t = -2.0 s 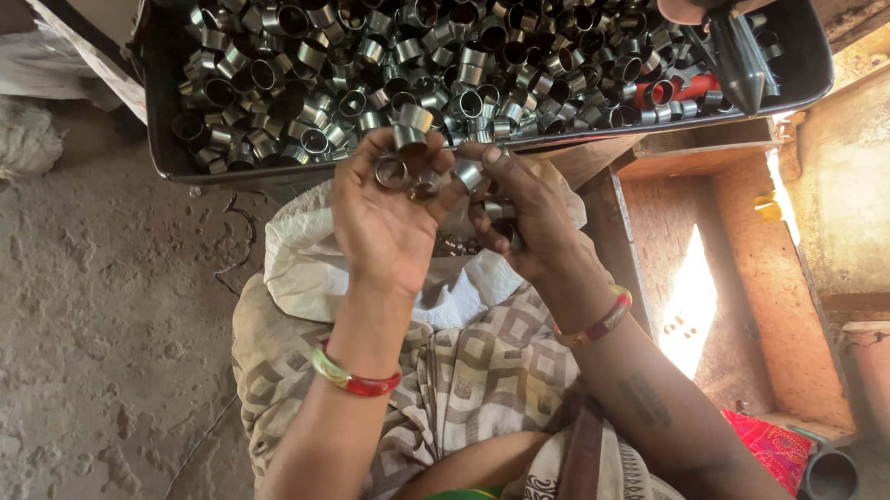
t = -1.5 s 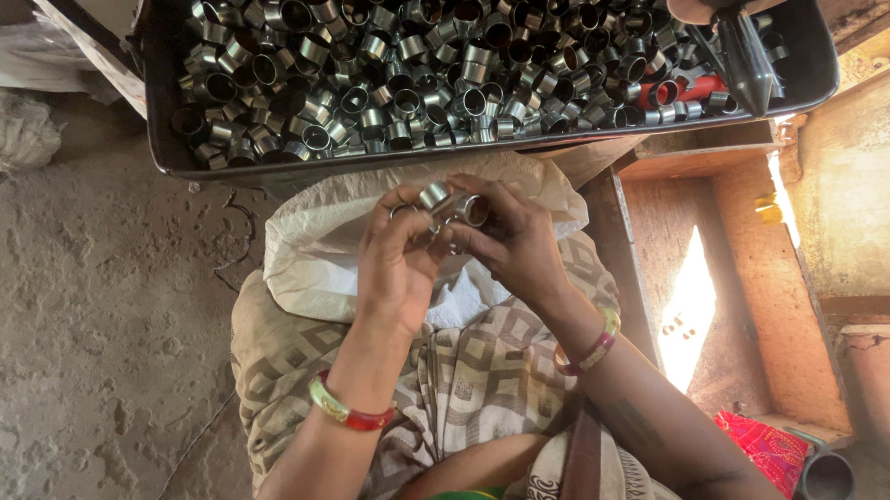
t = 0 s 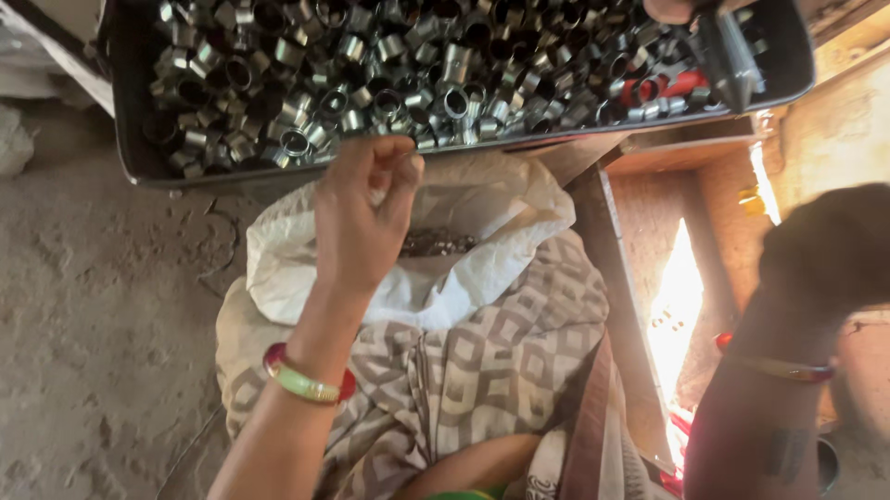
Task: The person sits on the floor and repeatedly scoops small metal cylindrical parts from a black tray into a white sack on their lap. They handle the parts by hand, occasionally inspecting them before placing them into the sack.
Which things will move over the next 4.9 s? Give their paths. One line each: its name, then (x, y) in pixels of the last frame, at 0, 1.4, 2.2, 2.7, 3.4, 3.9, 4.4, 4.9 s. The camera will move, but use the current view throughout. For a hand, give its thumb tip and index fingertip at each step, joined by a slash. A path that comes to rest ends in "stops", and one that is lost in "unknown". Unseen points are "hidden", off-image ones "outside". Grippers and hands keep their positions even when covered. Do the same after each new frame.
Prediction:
handful of steel rings: hidden (417, 150) (431, 207) (420, 228) (415, 249) (442, 248) (430, 250) (437, 257)
left hand: (423, 154)/(409, 134) (399, 140)/(388, 104) (405, 217)/(416, 170) (390, 232)/(419, 181) (409, 237)/(423, 223) (404, 236)/(442, 212) (404, 242)/(438, 215) (431, 263)/(428, 248)
right hand: (657, 220)/(625, 224) (478, 199)/(486, 154) (480, 212)/(483, 178) (527, 198)/(521, 171) (494, 207)/(486, 185) (462, 231)/(470, 189) (555, 173)/(520, 176) (476, 247)/(455, 239)

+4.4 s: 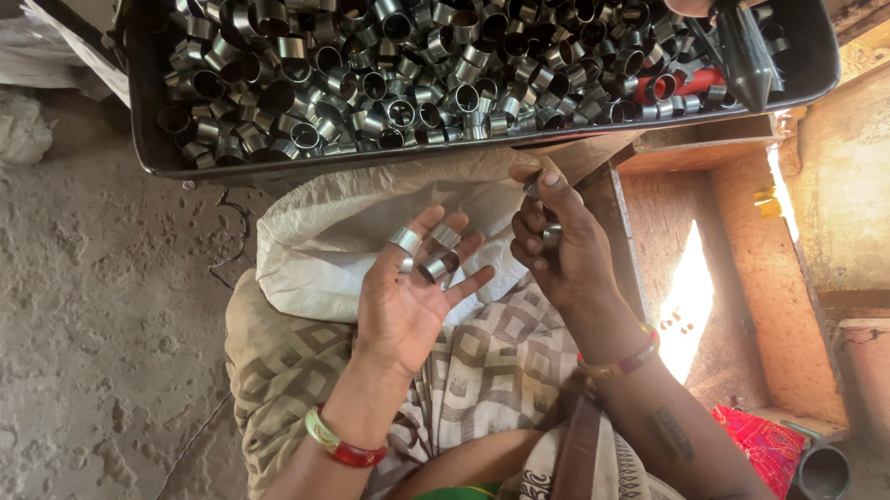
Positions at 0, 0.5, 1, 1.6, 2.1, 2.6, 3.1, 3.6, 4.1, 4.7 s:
handful of steel rings: hidden hidden hidden hidden (350, 80) (477, 266) (440, 249) hidden hidden hidden
left hand: (402, 243)/(437, 216) (431, 264)/(428, 248) (439, 247)/(432, 238) (420, 137)/(377, 94) (354, 82)/(343, 43) (444, 224)/(480, 225) (405, 219)/(441, 216) (407, 73)/outside (376, 48)/(399, 10) (339, 71)/(364, 31)
right hand: (554, 174)/(519, 176) (475, 248)/(454, 239) (463, 247)/(450, 238) (491, 238)/(472, 229) (497, 228)/(481, 212) (563, 167)/(497, 173) (562, 130)/(539, 107) (450, 107)/outside (462, 76)/(480, 31) (582, 30)/(548, 20)

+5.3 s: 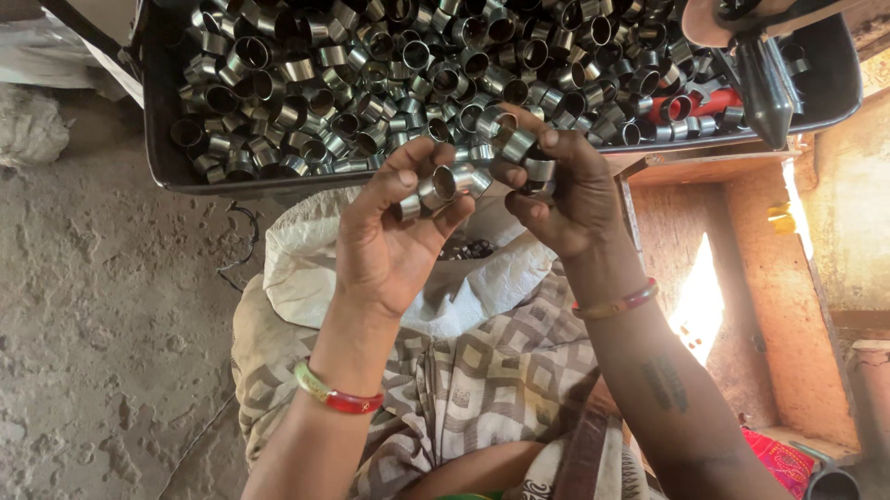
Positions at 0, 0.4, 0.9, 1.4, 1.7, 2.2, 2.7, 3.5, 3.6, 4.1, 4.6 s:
handful of steel rings: (442, 187) (454, 239) hidden hidden hidden hidden hidden hidden hidden hidden hidden
handful of steel rings: (519, 147) (562, 159) (520, 204) (463, 255) (466, 268) (467, 279) (455, 273) (466, 308) (468, 312) (463, 310) (448, 240)
left hand: (409, 176)/(427, 144) (440, 253)/(452, 225) (432, 260)/(443, 228) (440, 246)/(464, 217) (462, 247)/(477, 221) (457, 241)/(483, 233) (435, 233)/(469, 237) (470, 269)/(485, 277) (472, 271)/(487, 279) (472, 269)/(484, 277) (496, 222)/(463, 180)
right hand: (553, 136)/(510, 114) (603, 154)/(588, 162) (551, 191)/(536, 187) (468, 219)/(461, 196) (482, 204)/(481, 174) (547, 172)/(506, 173) (475, 209)/(467, 197) (443, 143)/(488, 46) (450, 151)/(484, 51) (499, 58)/(501, 28) (562, 111)/(530, 102)

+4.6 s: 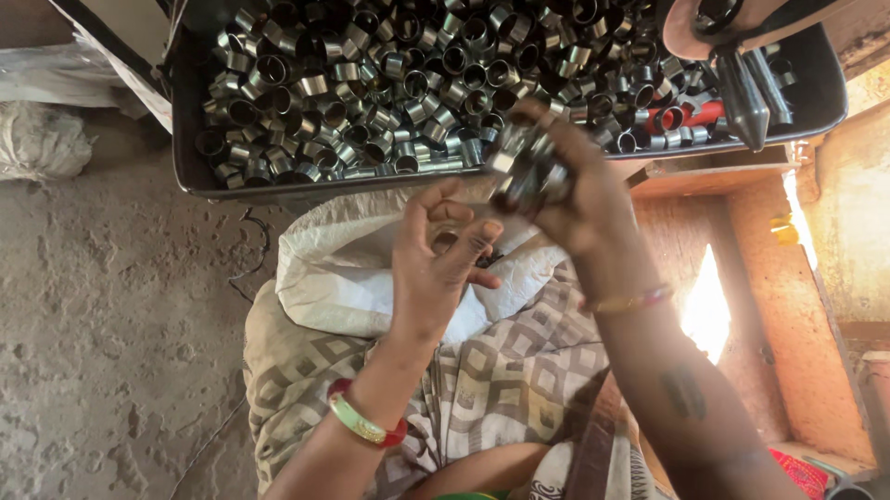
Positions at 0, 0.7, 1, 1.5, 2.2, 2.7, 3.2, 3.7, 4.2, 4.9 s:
handful of steel rings: (448, 244) (470, 297) (446, 291) (440, 284) (424, 271) hidden hidden hidden hidden hidden
handful of steel rings: (526, 167) (503, 287) (505, 277) (511, 285) (525, 284) (521, 281) (484, 287) (494, 289) (499, 293) (481, 307)
left hand: (493, 226)/(462, 186) (480, 271)/(481, 259) (441, 269)/(460, 258) (423, 266)/(451, 252) (405, 255)/(420, 246) (411, 286)/(418, 253) (445, 265)/(477, 273) (455, 279)/(486, 277) (487, 288)/(493, 285) (483, 292)/(498, 298)
right hand: (556, 121)/(526, 112) (497, 252)/(486, 245) (514, 239)/(487, 246) (529, 243)/(492, 256) (545, 240)/(503, 252) (548, 238)/(506, 253) (521, 251)/(486, 256) (551, 236)/(493, 253) (538, 241)/(479, 259) (510, 267)/(487, 255)

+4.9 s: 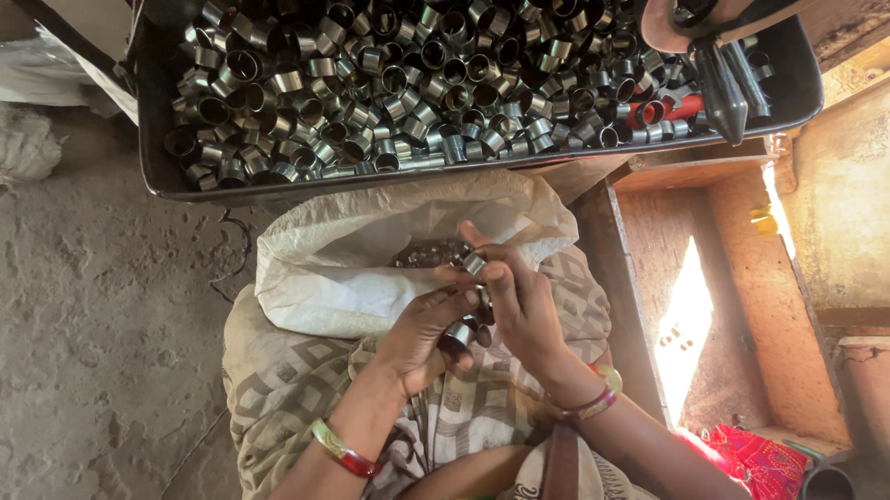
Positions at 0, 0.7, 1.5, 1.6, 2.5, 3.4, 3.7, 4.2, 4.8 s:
handful of steel rings: (467, 306) (434, 278) (431, 292) (433, 297) (437, 218) hidden hidden hidden hidden
handful of steel rings: hidden hidden hidden hidden (519, 99) (454, 251) (464, 268) (414, 263) hidden
left hand: (470, 291)/(486, 296) (442, 252)/(438, 247) (421, 249)/(440, 266) (428, 253)/(445, 269) (471, 192)/(462, 184) (417, 223)/(462, 221) (440, 241)/(472, 227) (442, 266)/(419, 231) (433, 65)/outside
right hand: (496, 264)/(473, 252) (537, 214)/(495, 226) (483, 138)/(505, 69) (480, 139)/(496, 68) (538, 54)/(520, 65) (504, 232)/(494, 202) (501, 260)/(500, 242) (496, 247)/(492, 240) (462, 77)/outside

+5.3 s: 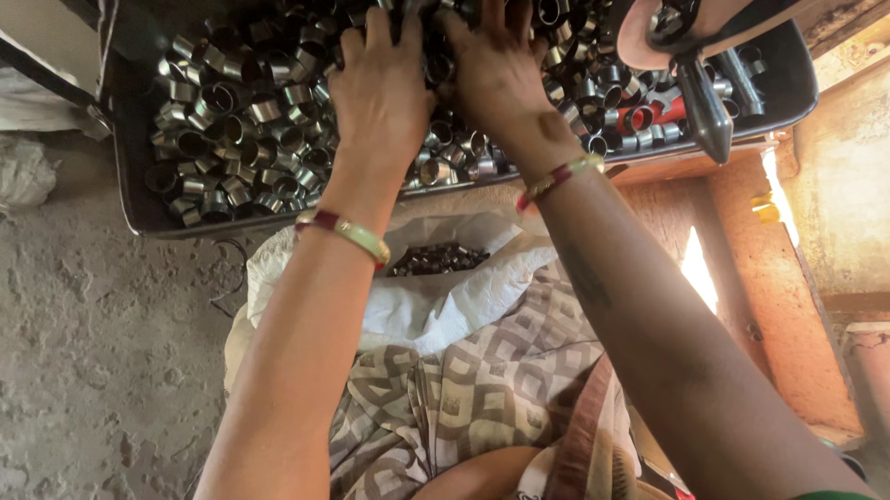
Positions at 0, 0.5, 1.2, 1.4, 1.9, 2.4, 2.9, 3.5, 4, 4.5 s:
handful of steel rings: hidden hidden (375, 45) (397, 68) (397, 87) (394, 86) (457, 240) (444, 241) (392, 207) (359, 228)
handful of steel rings: hidden hidden (502, 32) (508, 64) (507, 100) (487, 126) (495, 274) (500, 274) (469, 220) (455, 268)
left hand: (424, 94)/(410, 5) (397, 67)/(412, 27) (340, 41)/(349, 28) (370, 44)/(376, 37) (334, 71)/(372, 47) (375, 88)/(369, 45) (450, 244)/(457, 211) (421, 244)/(435, 213) (354, 203)/(367, 167) (294, 244)/(335, 185)
right hand: (445, 90)/(442, 17) (475, 65)/(443, 18) (539, 17)/outside (553, 34)/(543, 22) (542, 48)/(515, 35) (508, 58)/(477, 69) (500, 220)/(474, 186) (478, 275)/(466, 202) (453, 180)/(437, 150) (446, 213)/(412, 209)

